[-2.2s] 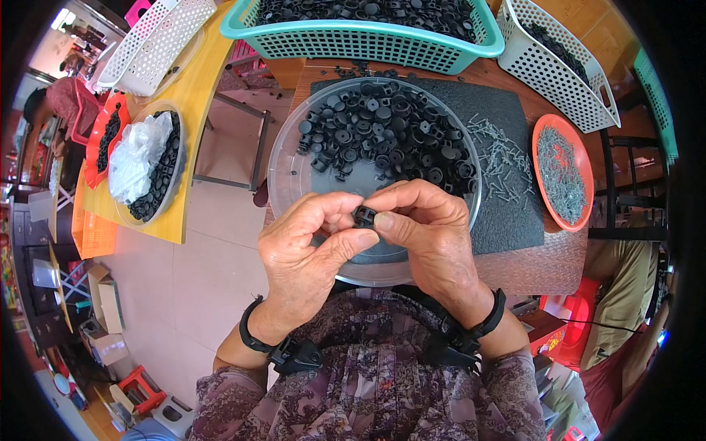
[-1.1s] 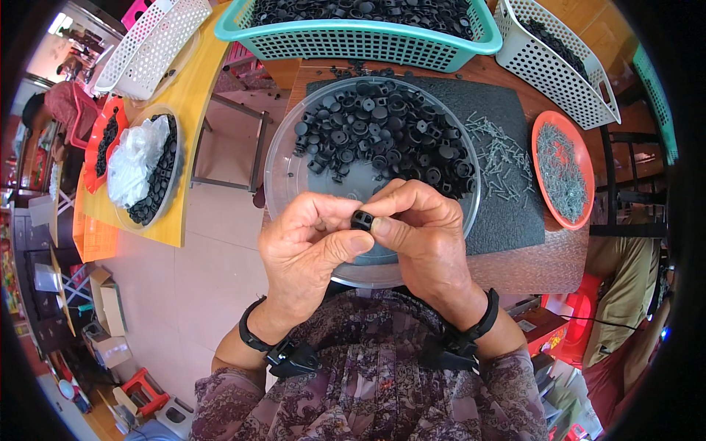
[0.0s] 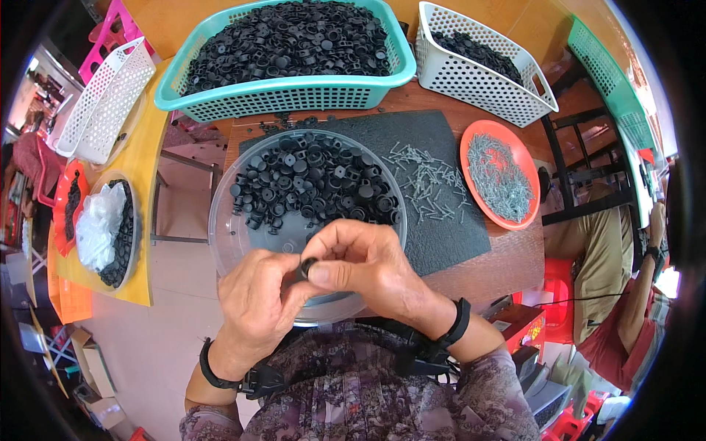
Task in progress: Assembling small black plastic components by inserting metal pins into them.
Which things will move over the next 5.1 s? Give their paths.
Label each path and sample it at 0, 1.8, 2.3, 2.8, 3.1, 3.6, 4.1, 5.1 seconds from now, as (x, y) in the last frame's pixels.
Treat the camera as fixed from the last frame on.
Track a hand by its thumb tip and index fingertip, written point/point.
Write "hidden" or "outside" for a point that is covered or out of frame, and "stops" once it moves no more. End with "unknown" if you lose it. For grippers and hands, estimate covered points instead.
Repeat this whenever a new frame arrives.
thin metal pin: hidden hidden hidden hidden (417, 217) (417, 222) (411, 238) (328, 273)
left hand: (320, 280)/(295, 263) (315, 281)/(310, 258) (305, 277)/(299, 262) (307, 278)/(300, 261) (309, 278)/(300, 261) (318, 276)/(308, 260) (326, 275)/(318, 255) (322, 285)/(316, 264)
right hand: (314, 270)/(308, 257) (331, 269)/(329, 261) (380, 244)/(381, 235) (421, 220)/(430, 219) (428, 225)/(431, 223) (424, 232)/(426, 213) (421, 244)/(423, 229) (337, 278)/(340, 269)

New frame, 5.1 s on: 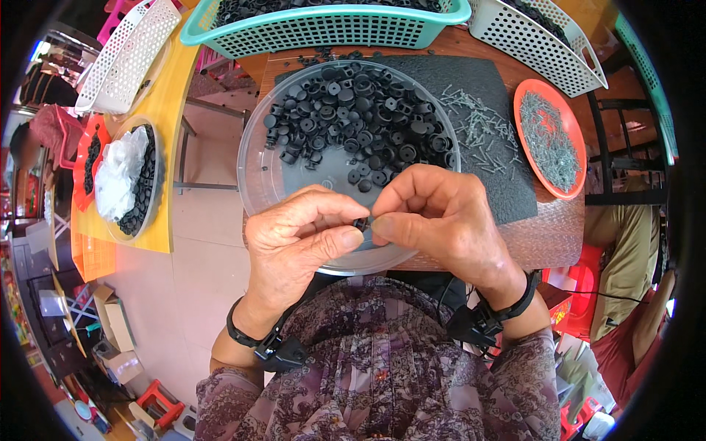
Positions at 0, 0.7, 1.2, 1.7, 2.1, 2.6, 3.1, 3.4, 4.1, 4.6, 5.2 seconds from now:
small black plastic wheel: (361, 224) (299, 208) (261, 200) (254, 199) (261, 200) (289, 196) (307, 201) (317, 204) (333, 208) (337, 210) (342, 209)
thin metal pin: (371, 220) (312, 207) (272, 195) (263, 194) (273, 194) (299, 193) (317, 197) (329, 201) hidden hidden hidden
round black plastic cap: hidden hidden hidden hidden hidden (314, 200) (326, 208) (348, 195) (349, 205) stops
left hand: (362, 234)/(357, 210) (303, 219)/(296, 200) (261, 207)/(253, 191) (256, 206)/(247, 191) (264, 206)/(255, 191) (290, 204)/(282, 186) (302, 211)/(300, 190) (315, 215)/(310, 190) (336, 225)/(320, 205) (344, 222)/(328, 204) (352, 226)/(334, 194)
right hand: (381, 228)/(384, 217) (358, 164)/(348, 145) (353, 179)/(337, 173) (347, 160)/(326, 150) (336, 171)/(326, 167) (325, 207)/(318, 188) (339, 222)/(331, 195) (355, 215)/(349, 181) (362, 211)/(350, 184) (360, 212)/(349, 183) (363, 208)/(358, 186)

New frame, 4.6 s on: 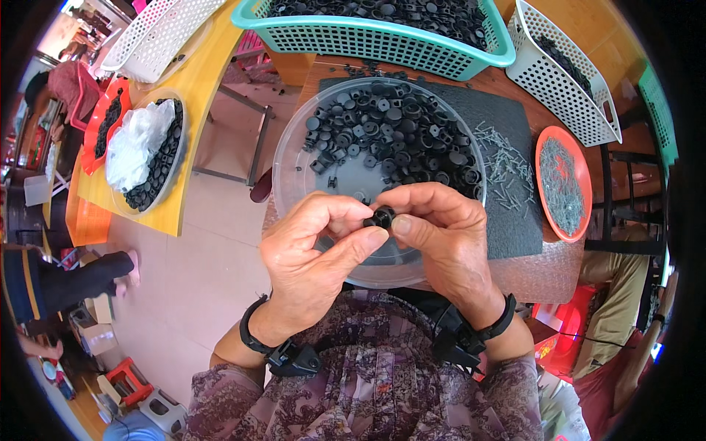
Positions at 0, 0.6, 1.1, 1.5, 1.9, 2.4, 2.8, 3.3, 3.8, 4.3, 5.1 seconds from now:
round black plastic cap: (384, 217) (385, 219) (382, 223) (378, 221) (374, 224) (376, 223) (378, 225) (378, 221) (375, 230) (380, 228) hidden
left hand: (378, 233)/(366, 214) (385, 238)/(372, 204) (385, 241)/(374, 212) (379, 241)/(367, 208) (379, 244)/(367, 208) (384, 242)/(363, 216) (385, 241)/(364, 223) (383, 233)/(364, 219) (389, 253)/(357, 229) (390, 244)/(360, 229) (348, 213)/(355, 193)
right hand: (394, 226)/(388, 197) (397, 222)/(395, 201) (395, 223)/(393, 211) (392, 222)/(387, 207) (389, 224)/(383, 212) (388, 224)/(388, 217) (388, 224)/(388, 217) (387, 225)/(389, 219) (387, 230)/(389, 225) (384, 243)/(380, 222) (558, 45)/(560, 47)

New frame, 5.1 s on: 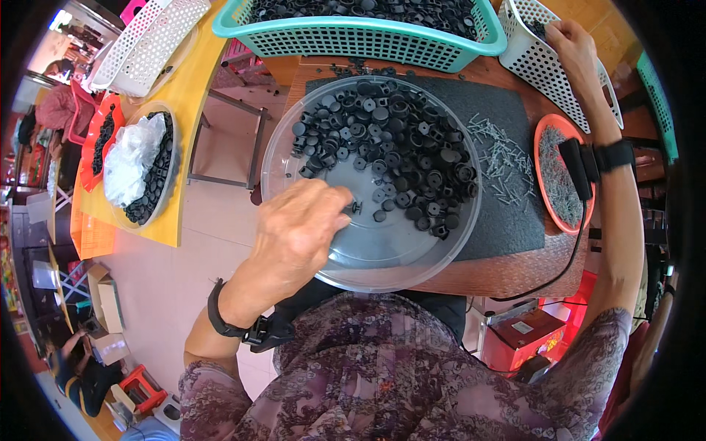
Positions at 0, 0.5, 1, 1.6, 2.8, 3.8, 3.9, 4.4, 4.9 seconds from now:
small black plastic wheel: hidden (361, 216) (378, 226) (381, 225) (375, 232) (375, 232) (375, 233) (376, 235) (364, 242)
thin metal pin: hidden hidden hidden hidden (485, 177) (391, 231) (392, 231) hidden hidden
left hand: (338, 217)/(344, 197) (356, 227)/(356, 212) (375, 237)/(371, 209) (382, 241)/(381, 214) (370, 240)/(369, 214) (373, 241)/(370, 214) (373, 242)/(372, 214) (376, 244)/(372, 221) (365, 255)/(362, 229)
right hand: (549, 28)/(551, 30) (541, 45)/(537, 40) (393, 236)/(395, 226) (394, 232)/(396, 227) (494, 197)/(498, 185) (396, 238)/(407, 224) (395, 237)/(405, 226) (396, 236)/(398, 231) (383, 247)/(379, 235)

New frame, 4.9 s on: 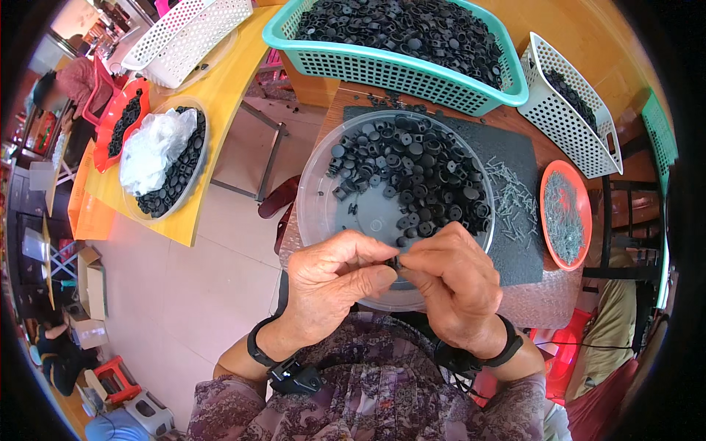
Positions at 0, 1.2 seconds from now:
small black plastic wheel: (393, 263) (336, 222)
left hand: (393, 276)/(392, 252) (336, 228)/(326, 210)
right hand: (409, 270)/(411, 258) (379, 251)/(374, 229)

